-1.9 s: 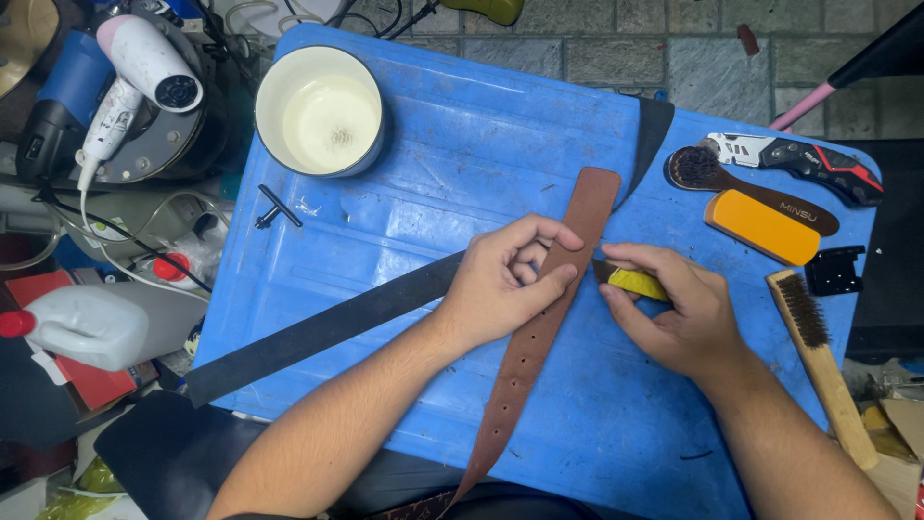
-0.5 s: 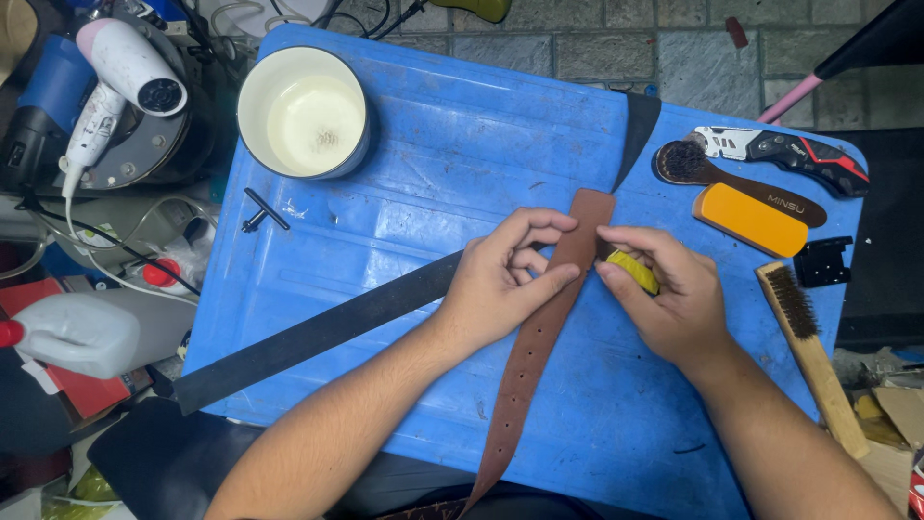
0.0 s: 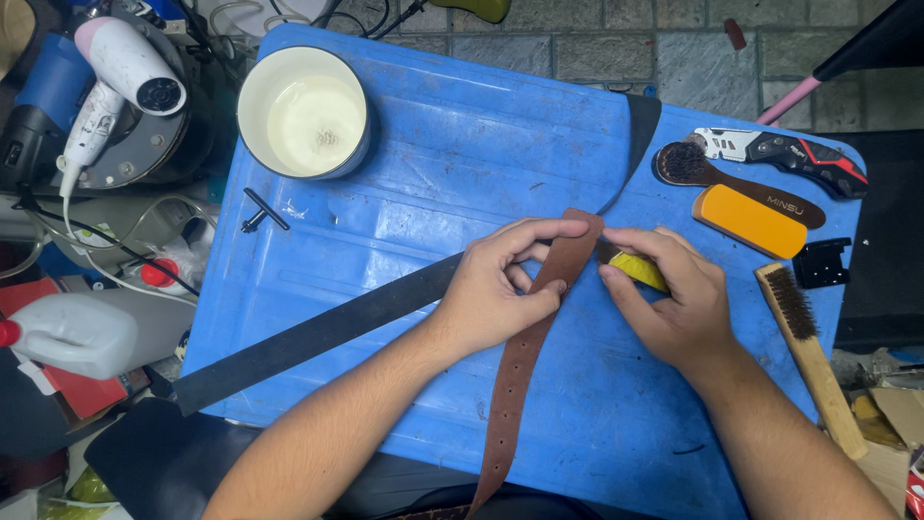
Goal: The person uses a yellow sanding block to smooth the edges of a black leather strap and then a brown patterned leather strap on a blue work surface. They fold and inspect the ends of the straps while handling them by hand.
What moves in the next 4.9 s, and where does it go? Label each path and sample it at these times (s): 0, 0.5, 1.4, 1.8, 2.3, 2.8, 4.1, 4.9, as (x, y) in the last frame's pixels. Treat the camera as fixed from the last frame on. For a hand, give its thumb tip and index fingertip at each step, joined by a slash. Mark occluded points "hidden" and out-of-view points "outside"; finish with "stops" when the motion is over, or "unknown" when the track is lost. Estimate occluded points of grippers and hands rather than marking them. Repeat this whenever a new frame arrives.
brown patterned leather belt: (513, 378) (505, 378) (519, 377) (519, 378) (524, 378) stops
yellow sanding block: (632, 267) (634, 268) (627, 275) (638, 269) (634, 269) (624, 273) hidden (604, 296)
left hand: (561, 287)/(582, 224) (557, 290)/(584, 230) (568, 281)/(573, 238) (568, 282)/(563, 242) (571, 286)/(563, 243) (571, 287)/(566, 241) (577, 315)/(591, 254) (578, 322)/(570, 289)
right hand: (603, 271)/(614, 234) (605, 269)/(609, 237) (599, 276)/(606, 233) (606, 269)/(614, 231) (603, 268)/(608, 234) (595, 276)/(597, 243) (636, 256)/(651, 239) (596, 315)/(594, 283)

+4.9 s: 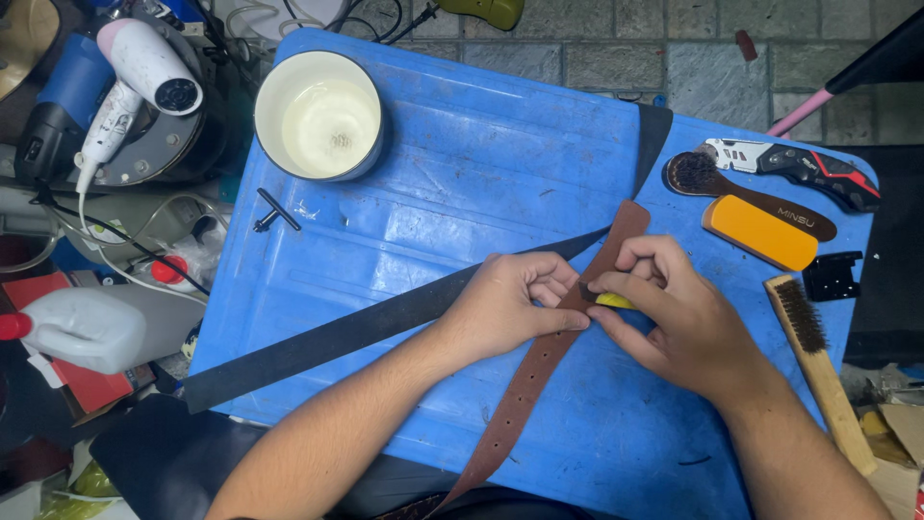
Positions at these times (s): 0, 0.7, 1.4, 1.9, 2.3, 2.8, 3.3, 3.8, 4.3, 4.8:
brown patterned leather belt: (531, 373) (534, 362) (564, 316) (587, 303) (584, 297) (589, 294) (566, 304) (575, 295) (573, 286) (572, 297)
yellow sanding block: (611, 299) (634, 267) (645, 275) (679, 264) (677, 263) (684, 264) (648, 281) (657, 270) (663, 264) (643, 282)
left hand: (584, 325)/(577, 292) (583, 313)/(581, 284) (553, 240)/(542, 210) (571, 303)/(574, 260) (563, 278)/(548, 249) (572, 305)/(562, 284) (563, 268)/(558, 268) (534, 251)/(527, 255) (562, 299)/(555, 293) (521, 219)/(515, 227)
right hand: (602, 318)/(601, 287) (618, 272)/(617, 236) (597, 269)/(617, 286) (626, 250)/(641, 246) (623, 248)/(640, 243) (631, 244)/(654, 240) (591, 277)/(596, 267) (603, 268)/(609, 256) (611, 254)/(620, 244) (593, 280)/(598, 282)

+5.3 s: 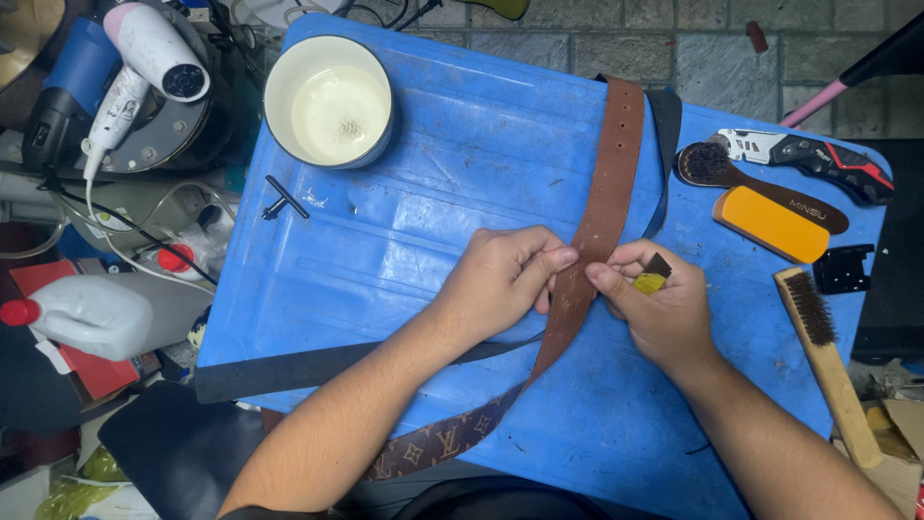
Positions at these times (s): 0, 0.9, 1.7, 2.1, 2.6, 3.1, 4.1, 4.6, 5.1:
brown patterned leather belt: (573, 293) (579, 285) (561, 279) (559, 279) (559, 280) (559, 280) (576, 287) (582, 287) (586, 283)
yellow sanding block: (651, 276) (660, 269) (626, 284) (608, 292) (612, 291) (610, 296) (635, 287) (646, 282) (654, 279)
left hand: (571, 254)/(563, 270) (568, 253)/(570, 263) (556, 228)/(554, 239) (556, 228)/(554, 237) (554, 227)/(552, 238) (555, 227)/(552, 239) (565, 237)/(557, 253) (570, 254)/(579, 240) (545, 230)/(543, 235)
right hand: (599, 273)/(604, 273) (627, 260)/(613, 262) (615, 296)/(613, 275) (586, 307)/(593, 270) (590, 305)/(589, 269) (587, 309)/(589, 275) (595, 285)/(597, 283) (601, 278)/(610, 283) (606, 273)/(621, 285)

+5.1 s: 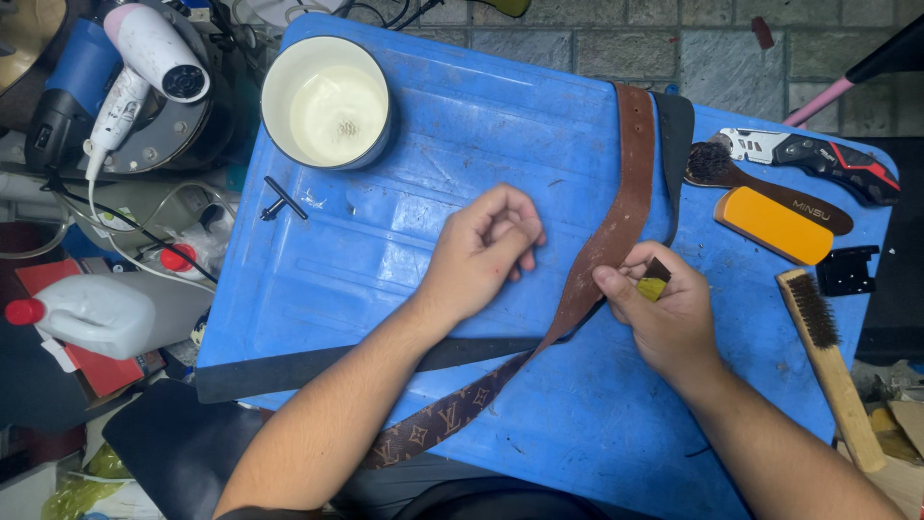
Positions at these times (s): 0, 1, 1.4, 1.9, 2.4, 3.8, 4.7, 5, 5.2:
brown patterned leather belt: (585, 285) (587, 282) (564, 279) (587, 284) (585, 289) (537, 275) (560, 229) (606, 228) (572, 199)
yellow sanding block: (653, 280) (662, 276) (643, 286) (672, 270) (666, 276) (602, 324) (651, 291) (695, 265) (666, 289)
left hand: (544, 231)/(542, 236) (540, 222)/(535, 243) (564, 257)/(571, 256) (578, 302)/(559, 304) (574, 278)/(554, 285) (543, 190)/(542, 186) (542, 180)/(517, 138) (597, 321)/(612, 260) (585, 269)/(586, 238)
right hand: (605, 274)/(620, 286) (616, 265)/(623, 274) (599, 284)/(590, 267) (623, 262)/(631, 257) (612, 268)/(619, 262) (552, 362)/(541, 330) (597, 290)/(602, 254) (636, 252)/(651, 239) (617, 281)/(619, 258)

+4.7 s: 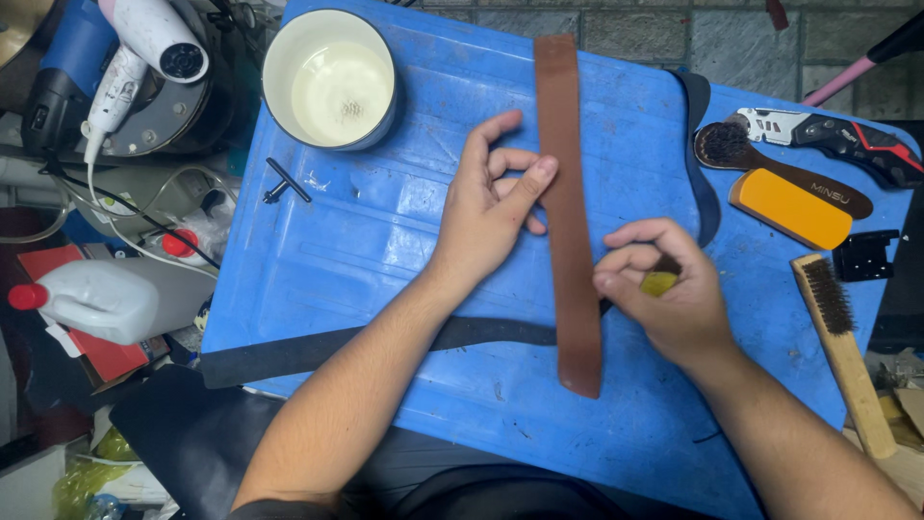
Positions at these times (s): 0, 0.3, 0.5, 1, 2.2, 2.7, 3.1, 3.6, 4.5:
brown patterned leather belt: (567, 217) (614, 216) (580, 185) (591, 165) (635, 174) (634, 175) (637, 176) (638, 176) (620, 173)
yellow sanding block: (660, 280) (707, 253) (676, 278) (680, 288) (633, 270) (655, 267) (626, 273) (644, 270) (672, 278)
left hand: (550, 165)/(524, 122) (605, 311)/(621, 248) (592, 257)/(594, 225) (584, 250)/(584, 212) (576, 258)/(590, 228) (581, 266)/(599, 236) (583, 270)/(600, 233) (578, 264)/(595, 225) (584, 244)/(590, 256)
right hand: (605, 279)/(611, 242) (645, 240)/(661, 227) (625, 270)/(627, 246) (613, 284)/(629, 259) (612, 290)/(618, 257) (613, 296)/(597, 254) (609, 289)/(597, 251) (622, 286)/(615, 249) (616, 277)/(620, 261)

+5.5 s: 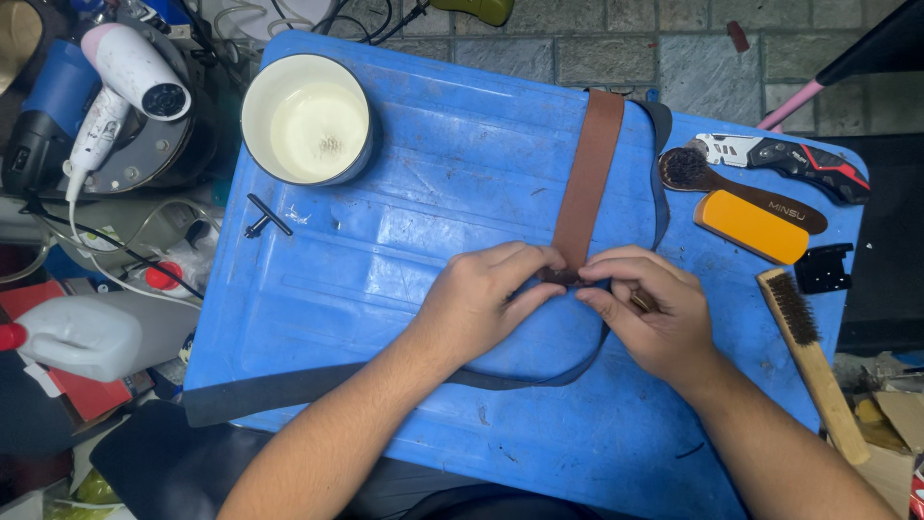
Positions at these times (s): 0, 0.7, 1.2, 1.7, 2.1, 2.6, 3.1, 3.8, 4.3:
brown patterned leather belt: (585, 188) (573, 212) (575, 195) (568, 201) (570, 197) (569, 197) stops
yellow sanding block: (640, 299) (702, 308) stops
left hand: (559, 293)/(558, 262) (562, 322)/(563, 309) (573, 330)/(596, 295) (568, 311)/(567, 290) (559, 298)/(560, 283) (557, 299)/(546, 284) (551, 285)/(540, 289) (540, 272)/(546, 256) (547, 291)/(538, 288)
right hand: (586, 299)/(590, 278) (590, 341)/(603, 290) (601, 306)/(605, 274) (583, 302)/(591, 289) (575, 299)/(585, 286) (577, 298)/(583, 289) (561, 306)/(572, 296) (561, 310)/(560, 288) (557, 300)/(565, 290)

